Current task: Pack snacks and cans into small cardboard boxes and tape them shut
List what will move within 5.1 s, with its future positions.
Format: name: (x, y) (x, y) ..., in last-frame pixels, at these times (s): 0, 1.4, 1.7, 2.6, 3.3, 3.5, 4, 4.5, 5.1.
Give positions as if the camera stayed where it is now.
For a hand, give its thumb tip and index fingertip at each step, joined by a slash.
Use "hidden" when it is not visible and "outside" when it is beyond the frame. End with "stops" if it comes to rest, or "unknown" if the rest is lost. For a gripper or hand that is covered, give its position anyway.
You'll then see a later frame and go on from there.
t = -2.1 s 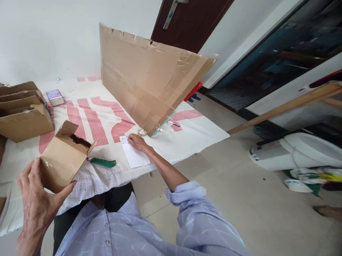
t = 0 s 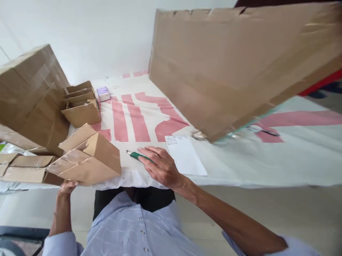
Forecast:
small cardboard box: (87, 158) (107, 161) (110, 161) (108, 159) (108, 159) (108, 159) (108, 159) (108, 159) (111, 156)
yellow snack box: hidden (109, 157) (106, 134) (92, 121) (86, 95) (90, 101) (99, 117) (96, 103) (86, 125)
left hand: (79, 178)/(82, 173) (99, 182)/(90, 157) (95, 177)/(86, 151) (61, 115)/(60, 105) (55, 99)/(49, 91) (81, 110)/(62, 93) (94, 122)/(87, 109) (88, 109)/(84, 96) (82, 128)/(77, 125)
right hand: (145, 160)/(136, 161) (121, 155)/(120, 151) (117, 126)/(120, 123) (91, 120)/(94, 109) (94, 104)/(103, 93) (97, 109)/(106, 102) (103, 122)/(105, 119) (102, 106)/(105, 103) (117, 140)/(117, 140)

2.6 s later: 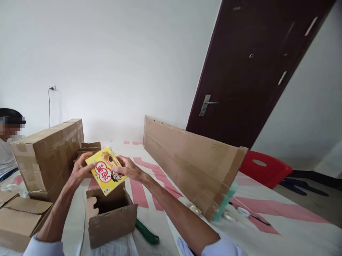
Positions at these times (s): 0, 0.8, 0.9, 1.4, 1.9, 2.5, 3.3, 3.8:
small cardboard box: (111, 215) (111, 215) (111, 215) (111, 215) (111, 215) (114, 213) (91, 177) (93, 157)
yellow snack box: (106, 171) (106, 152) (107, 156) (109, 170) (110, 158) (94, 174) hidden hidden
left hand: (94, 161)/(90, 154) (94, 151)/(87, 144) (104, 161)/(92, 146) (106, 172)/(101, 160) (106, 161)/(103, 151) (92, 176)/(87, 172) (99, 189)/(97, 193) (102, 166)/(100, 165)
right hand: (112, 169)/(112, 163) (113, 159)/(119, 154) (112, 163)/(118, 159) (113, 174)/(114, 172) (115, 161)/(116, 160) (122, 196)/(121, 197) (106, 171)/(106, 169) (114, 191)/(114, 188)

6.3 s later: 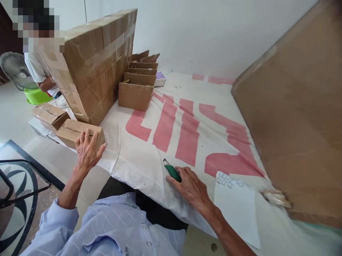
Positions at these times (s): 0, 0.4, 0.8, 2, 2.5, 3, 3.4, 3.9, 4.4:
green utility knife: (173, 171) (172, 171) (173, 157) (191, 138) (177, 172) (189, 173) stops
small cardboard box with green can: (79, 135) (91, 139) (132, 147) (140, 149) (140, 145) (138, 145) (144, 146) stops
left hand: (102, 142)/(96, 132) (79, 134)/(73, 127) (110, 153)/(106, 142) (122, 156)/(121, 137) (116, 136)/(120, 127) (123, 145)/(123, 134) (125, 147)/(124, 137) (128, 144)/(128, 134) (130, 139)/(131, 129)
right hand: (171, 176)/(173, 172) (175, 177)/(175, 176) (174, 162)/(172, 168) (184, 139)/(188, 141) (182, 164)/(180, 158) (155, 163)/(156, 161) (169, 131)/(168, 128) (165, 127)/(161, 130) (171, 126)/(177, 134)

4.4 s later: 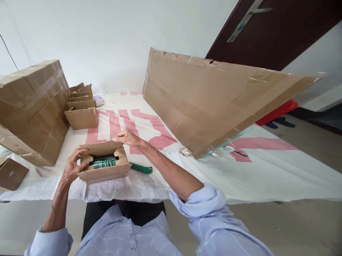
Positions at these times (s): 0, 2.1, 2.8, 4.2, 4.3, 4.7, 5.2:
small clear tape roll: (185, 151) (191, 146) (153, 162) (144, 170) (145, 170) (147, 175) (144, 174)
left hand: (89, 162)/(88, 152) (122, 172)/(126, 163) (152, 165)/(149, 156) (152, 173)/(150, 166) (152, 176)/(152, 163) (154, 183)/(153, 160) (154, 181)/(154, 162)
right hand: (112, 140)/(119, 143) (191, 136)/(185, 141) (206, 166)/(177, 160) (174, 178)/(160, 176) (172, 173)/(163, 173) (161, 169)/(155, 169) (155, 173)/(149, 175)

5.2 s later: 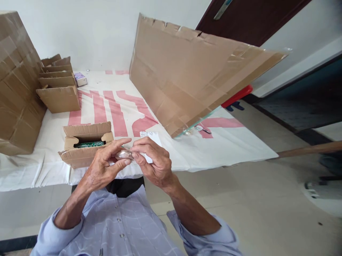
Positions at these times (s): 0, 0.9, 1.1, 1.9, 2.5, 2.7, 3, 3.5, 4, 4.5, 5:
small clear tape roll: (123, 154) (125, 154) (126, 155) (121, 146) (120, 146) (118, 142) (124, 144) (129, 152) (136, 146) (136, 144) (140, 144)
left hand: (132, 161)/(133, 142) (132, 160)/(131, 157) (132, 161)/(131, 157) (127, 151)/(128, 152) (127, 145)/(129, 145) (131, 146)/(127, 143) (131, 149)/(128, 140) (133, 157)/(138, 148) (141, 151)/(141, 140) (138, 148)/(136, 142) (142, 147)/(140, 141)
right hand: (134, 153)/(128, 155) (137, 154)/(130, 158) (139, 153)/(132, 158) (132, 153)/(124, 146) (127, 155)/(121, 145) (127, 157)/(118, 145) (129, 151)/(125, 144) (134, 152)/(130, 154) (141, 144)/(135, 151) (141, 145)/(138, 148) (149, 144)/(142, 146)

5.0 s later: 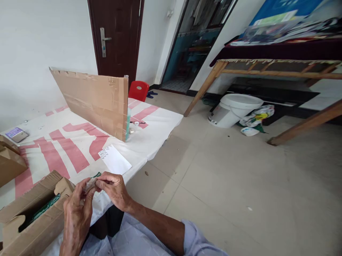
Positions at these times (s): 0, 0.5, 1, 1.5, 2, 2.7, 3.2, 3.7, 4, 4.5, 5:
small cardboard box with green can: (35, 213) (35, 213) (35, 213) (42, 218) (44, 229) (60, 232) (66, 222) (59, 225) (59, 226) (61, 227) (59, 231)
small clear tape roll: (91, 184) (95, 183) (121, 146) (122, 153) stops
left hand: (93, 188)/(90, 180) (94, 189)/(96, 175) (14, 225)/outside (30, 243)/(26, 239) outside outside/(20, 240) (69, 252)/(32, 224) (56, 249)/(11, 230) outside/(16, 231) (44, 254)/(35, 232) outside/(21, 224)
right hand: (92, 184)/(94, 185) (95, 183)/(93, 180) (120, 144)/(122, 147) (125, 149)/(124, 147) (81, 185)/(81, 189) (71, 229)/(55, 223) (74, 225)/(55, 219) (65, 233)/(43, 223) (64, 235)/(42, 226) (68, 228)/(46, 225) (69, 241)/(47, 226)

